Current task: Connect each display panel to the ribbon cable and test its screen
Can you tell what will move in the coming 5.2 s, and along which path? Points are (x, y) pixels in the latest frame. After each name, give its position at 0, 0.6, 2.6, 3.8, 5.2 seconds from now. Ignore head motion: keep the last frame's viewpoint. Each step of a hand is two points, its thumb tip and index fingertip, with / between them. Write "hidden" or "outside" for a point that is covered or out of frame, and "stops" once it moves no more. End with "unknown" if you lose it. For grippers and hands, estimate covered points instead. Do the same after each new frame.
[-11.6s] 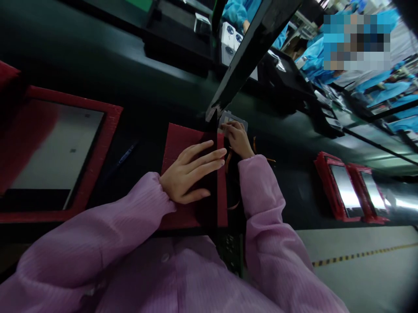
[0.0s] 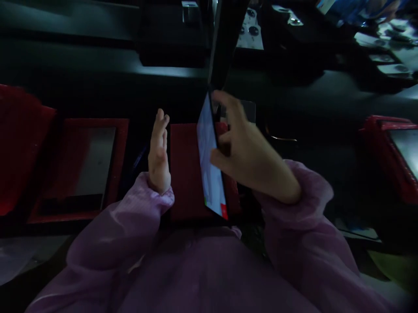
display panel: (212, 156) (202, 169) (184, 168) (180, 169) (203, 171)
orange ribbon cable: (234, 143) (234, 143) (232, 174) (227, 156) (218, 160)
left hand: (158, 148)/(168, 116) (181, 180)/(202, 141) (173, 182)/(186, 141) (181, 184)/(188, 144) (191, 147)/(184, 133)
right hand: (212, 148)/(207, 95) (247, 108)/(230, 102) (196, 209)/(197, 206) (250, 163)/(238, 167) (213, 206)/(207, 195)

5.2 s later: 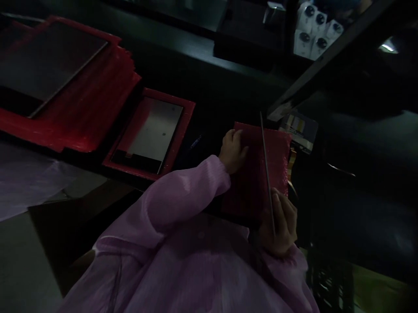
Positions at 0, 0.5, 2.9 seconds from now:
display panel: (267, 174) (255, 174) hidden
left hand: (245, 147)/(242, 131) (233, 149)/(236, 132) (107, 140)/(113, 143)
right hand: (265, 209)/(274, 198) (255, 203)/(257, 191) (324, 219)/(312, 202)

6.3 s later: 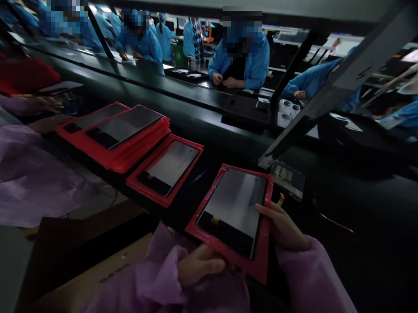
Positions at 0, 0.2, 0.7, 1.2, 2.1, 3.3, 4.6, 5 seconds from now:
display panel: (234, 209) (235, 207) (225, 197) (228, 194) stops
red foam sheet: (233, 217) (233, 213) (223, 202) (227, 198) stops
blue pen: (197, 178) (197, 178) (200, 179) (258, 241) (255, 252) (243, 221) (260, 209) (256, 211)
left hand: (225, 266)/(236, 257) (197, 240)/(207, 233) (195, 187)/(198, 186) (234, 243)/(240, 242) (236, 247)/(236, 258) (225, 177)/(232, 178) (232, 192)/(239, 182) (234, 201)/(242, 190)
right hand: (252, 206)/(251, 204) (253, 203)/(251, 199) (247, 204)/(253, 188) (238, 236)/(221, 222) (238, 255)/(220, 228) (229, 214)/(232, 219) (254, 201)/(253, 209) (245, 202)/(247, 208)

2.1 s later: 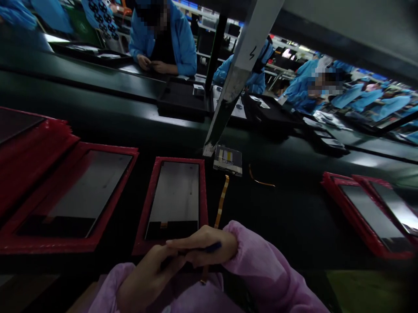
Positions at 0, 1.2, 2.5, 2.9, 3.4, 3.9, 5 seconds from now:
blue pen: (206, 250) (190, 219) (204, 201) (202, 204) (195, 231) (138, 168) (137, 181)
orange ribbon cable: (220, 209) (220, 209) (220, 209) (220, 209) (220, 209) (220, 209) (217, 220)
left hand: (187, 256)/(190, 264) (168, 178)/(178, 176) (177, 193)/(184, 178) (180, 203)/(189, 186) (185, 202)/(197, 196) (138, 181)/(136, 167) (170, 237)/(160, 203)
right hand: (188, 264)/(166, 243) (179, 218)/(183, 222) (200, 195)/(201, 202) (191, 200)/(195, 204) (174, 227)/(180, 229) (186, 213)/(183, 211) (203, 276)/(206, 302)

